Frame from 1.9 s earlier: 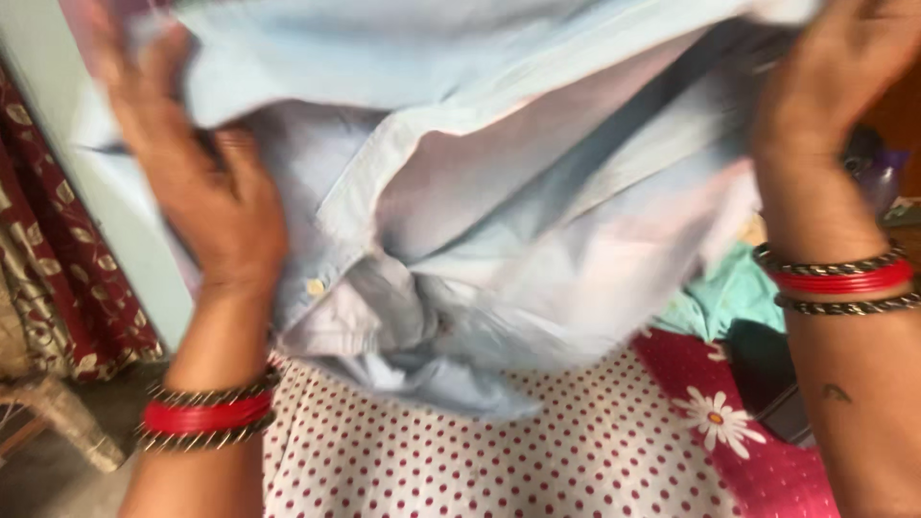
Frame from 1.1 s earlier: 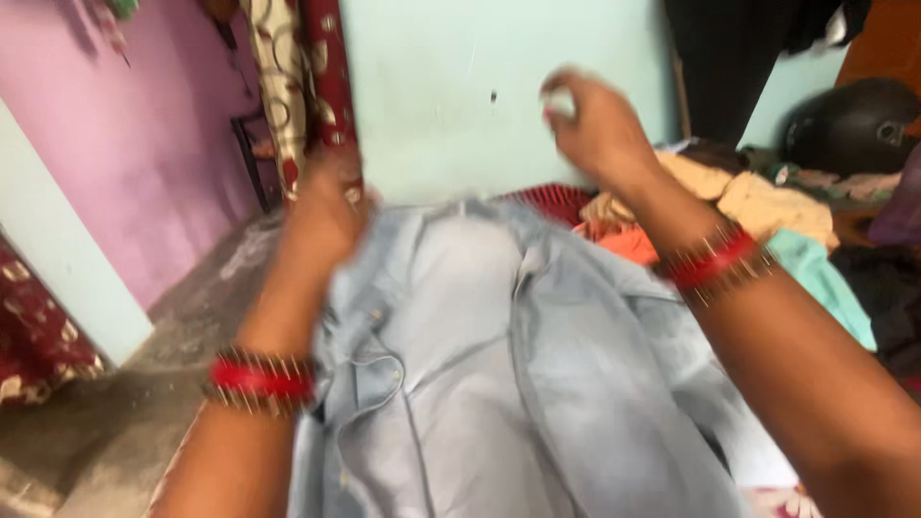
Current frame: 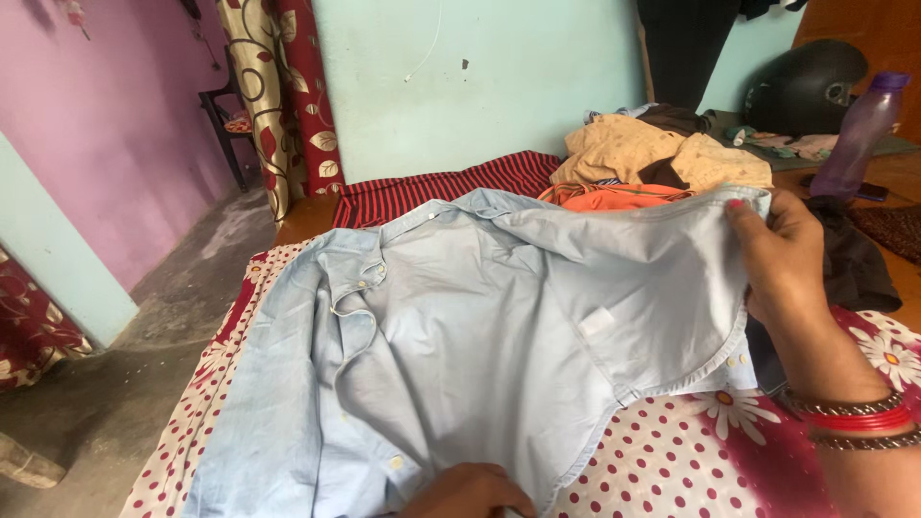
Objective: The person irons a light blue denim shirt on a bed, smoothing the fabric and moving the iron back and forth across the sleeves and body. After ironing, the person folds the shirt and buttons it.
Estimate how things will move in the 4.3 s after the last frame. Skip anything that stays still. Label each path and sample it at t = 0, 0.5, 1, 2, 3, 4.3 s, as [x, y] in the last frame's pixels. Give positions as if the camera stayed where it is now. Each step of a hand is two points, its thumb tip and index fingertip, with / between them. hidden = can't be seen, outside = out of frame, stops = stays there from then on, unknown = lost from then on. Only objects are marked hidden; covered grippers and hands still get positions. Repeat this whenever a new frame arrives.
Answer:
light blue denim shirt: [468, 345] [460, 354] [473, 350] [462, 371] [418, 360] [452, 357]
left hand: outside/[519, 516] [544, 516]/[565, 483] [510, 516]/[516, 437] [304, 479]/[232, 432] [315, 366]/[293, 356] [381, 395]/[368, 384]
right hand: [730, 207]/[727, 200] [500, 343]/[484, 326] [638, 440]/[623, 390] [539, 481]/[525, 450] [356, 322]/[350, 298] [507, 395]/[511, 397]

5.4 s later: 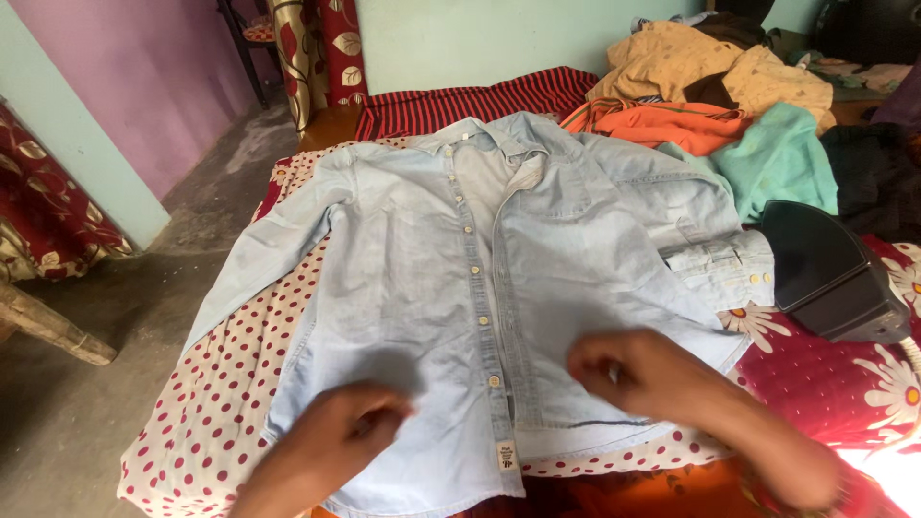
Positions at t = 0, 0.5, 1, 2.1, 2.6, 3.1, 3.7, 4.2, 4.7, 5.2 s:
light blue denim shirt: [482, 295] [493, 284] [494, 275] [485, 275] [483, 267] [480, 267] [481, 249] [479, 277] stops
left hand: [391, 431]/[400, 416] [513, 388]/[493, 392] [474, 251]/[473, 256] [479, 262]/[479, 256] [480, 262]/[480, 252] [482, 260]/[482, 252] [478, 234]/[480, 227] [476, 258]/[478, 248] [475, 264]/[470, 259] [480, 258]/[475, 253]
right hand: [583, 381]/[580, 377] [502, 336]/[526, 310] [531, 232]/[528, 235] [498, 254]/[496, 248] [492, 257]/[489, 221] [490, 280]/[469, 241] [490, 271]/[482, 244] [489, 243]/[490, 232] [492, 233]/[515, 254] [505, 262]/[499, 250]

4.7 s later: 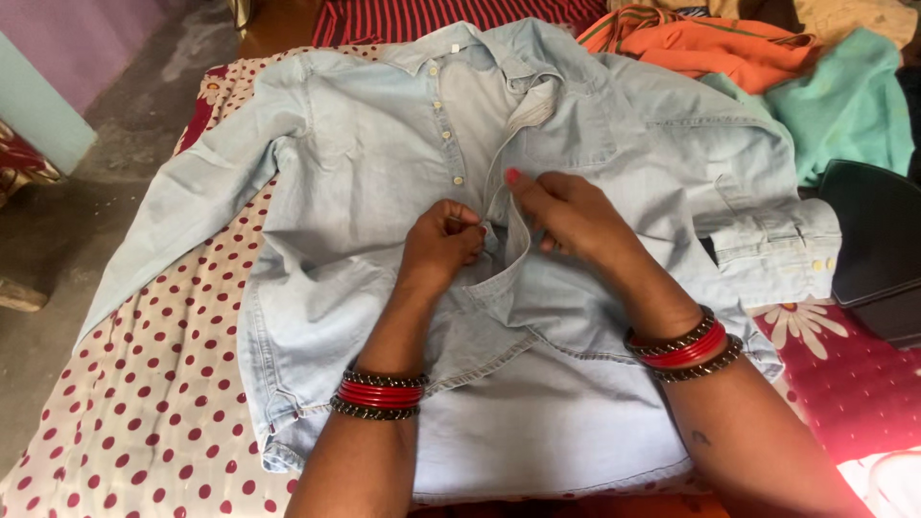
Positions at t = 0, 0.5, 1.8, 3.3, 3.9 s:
left hand: [483, 232]/[477, 225] [492, 228]/[487, 221] [481, 231]/[476, 219] [515, 317]/[529, 302] [471, 246]/[456, 239]
right hand: [512, 198]/[537, 226] [525, 236]/[518, 219] [506, 222]/[499, 228] [510, 234]/[526, 237] [528, 208]/[529, 190]

